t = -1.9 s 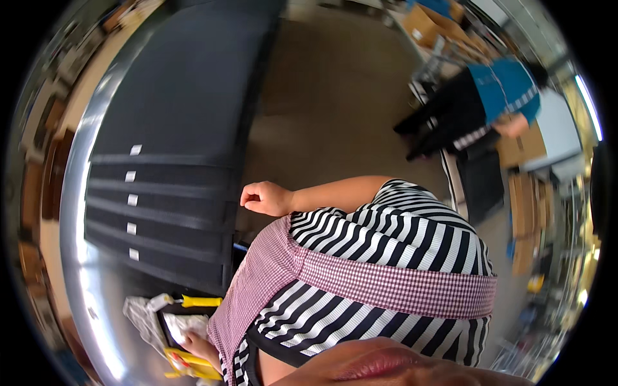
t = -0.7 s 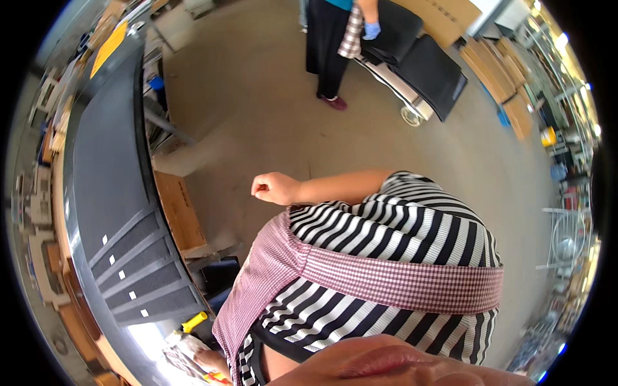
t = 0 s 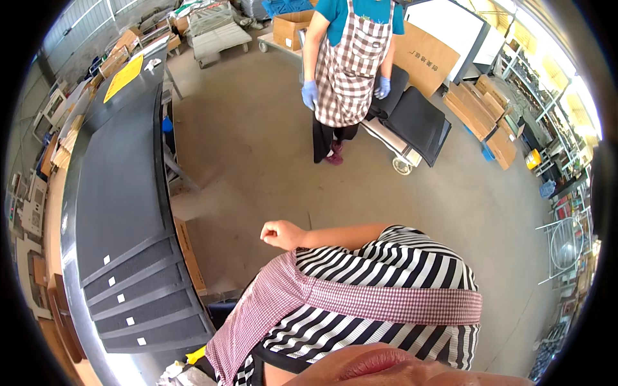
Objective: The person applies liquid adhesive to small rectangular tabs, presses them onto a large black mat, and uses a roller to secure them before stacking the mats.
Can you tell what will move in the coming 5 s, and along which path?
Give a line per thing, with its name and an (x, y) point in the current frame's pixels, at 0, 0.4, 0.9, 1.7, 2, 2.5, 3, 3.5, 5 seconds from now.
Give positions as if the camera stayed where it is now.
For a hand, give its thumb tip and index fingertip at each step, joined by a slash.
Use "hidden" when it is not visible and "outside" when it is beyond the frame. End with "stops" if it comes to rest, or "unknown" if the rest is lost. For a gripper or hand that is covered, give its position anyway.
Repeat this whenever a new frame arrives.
clear plastic bag of tabs: outside outside (195, 379) (191, 376) (189, 379) (193, 375) (187, 376) (190, 380) (190, 380)
left hand: (186, 357)/(182, 358) outside (222, 364)/(222, 363) (204, 375)/(204, 374) (201, 369)/(198, 375) (221, 369)/(218, 369) (212, 379)/(207, 373) (190, 317)/(196, 309) (128, 302)/(128, 304)
right hand: (266, 239)/(265, 237) (238, 248)/(237, 246) (209, 231)/(208, 232) (200, 247)/(199, 248) (203, 249)/(202, 249) (207, 256)/(206, 256) (207, 255)/(206, 254) (189, 177)/(188, 177) (157, 155)/(165, 167)

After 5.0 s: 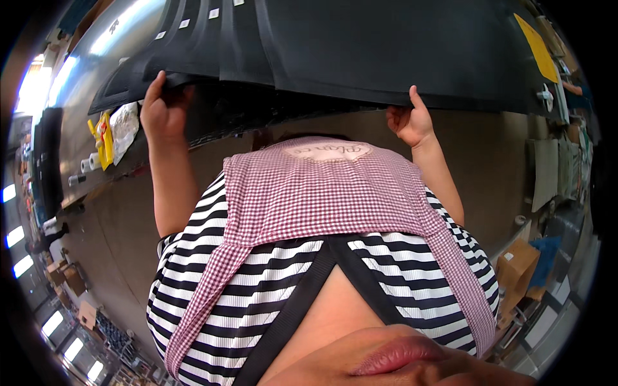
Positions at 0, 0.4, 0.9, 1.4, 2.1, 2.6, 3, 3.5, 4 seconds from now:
stack of black mats with white labels: (323, 43) (358, 25) (335, 20) outside (128, 22) stops
left hand: (162, 77)/(165, 69) (163, 74)/(166, 66) (178, 48)/(180, 55) (115, 12)/(120, 9) unknown
right hand: (411, 88)/(391, 98) (420, 93)/(400, 96) (444, 93)/(432, 92) (364, 43)/(362, 45) (145, 37)/(146, 39) (132, 35)/(134, 36) (284, 26)/(283, 26) (341, 110)/(340, 108) (389, 199)/(387, 194)

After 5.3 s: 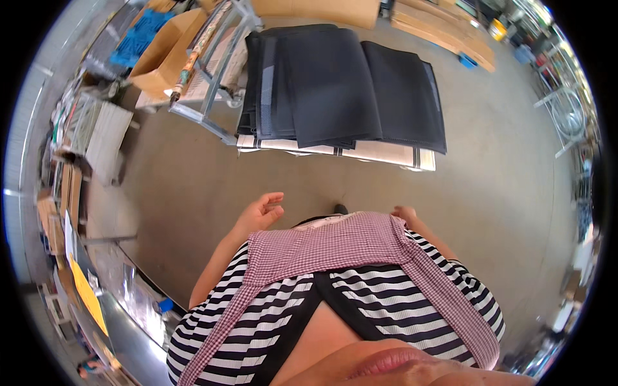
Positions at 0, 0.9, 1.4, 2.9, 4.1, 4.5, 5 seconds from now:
bundle of black mesh-backed mats: (323, 87) (323, 87) (323, 87) (346, 92) (295, 28) (161, 157) (156, 351)
left hand: (283, 207)/(283, 191) (311, 90)/(312, 85) (332, 116)/(327, 116) (301, 124)/(301, 130) (269, 71)/(252, 79) (235, 295)/(228, 301) outside
right hand: (397, 206)/(393, 210) (409, 169)/(408, 171) (415, 160)/(415, 163) (428, 113)/(422, 126) (393, 7)/(387, 7) (259, 21)/(250, 26) (112, 229)/(116, 227)

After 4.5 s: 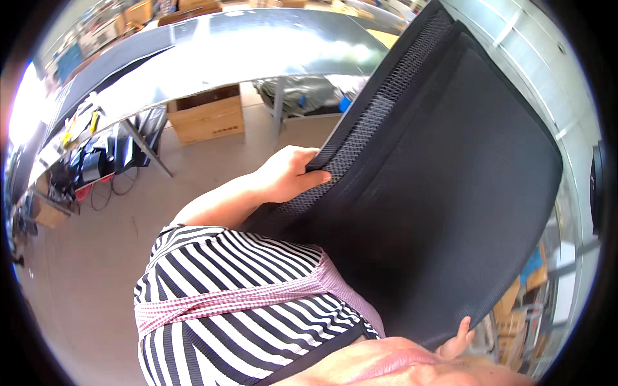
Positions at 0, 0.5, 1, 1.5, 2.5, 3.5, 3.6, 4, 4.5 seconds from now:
bundle of black mesh-backed mats: (439, 193) (316, 50) (316, 9) (335, 43) (365, 37) (364, 72) (360, 72) (362, 66) (353, 82)
single black mat: hidden hidden hidden hidden hidden (365, 65) (361, 64) (364, 58) (351, 76)
left hand: (328, 174)/(325, 162) (236, 79)/(234, 76) (266, 28)/(263, 27) (302, 54)/(293, 49) (348, 21)/(347, 21) (311, 93)/(297, 94) (306, 95)/(297, 93) (301, 78)/(297, 81) (304, 75)/(309, 80)
right hand: (470, 317)/(471, 309) (421, 108)/(418, 109) (399, 37)/(400, 39) (364, 41)/(367, 38) (361, 52)/(364, 41) (431, 89)/(428, 93) (426, 88)/(426, 91) (428, 87)/(426, 88) (441, 84)/(441, 87)

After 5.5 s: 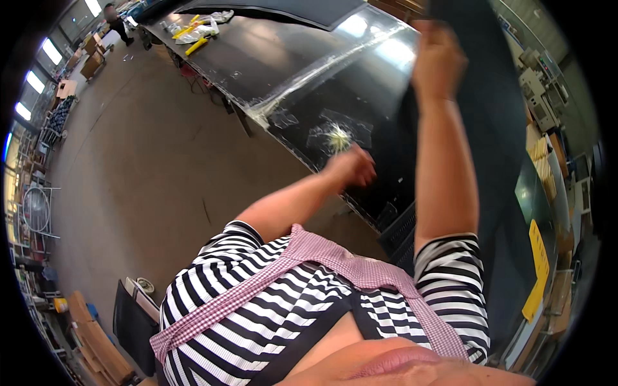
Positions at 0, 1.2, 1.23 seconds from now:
single black mat: (488, 135) (311, 93) (313, 93)
left hand: (364, 151)/(371, 161) (220, 76)/(214, 79) (225, 76)/(216, 80)
right hand: (415, 23)/(423, 30) (383, 221)/(392, 214) (384, 224)/(392, 218)

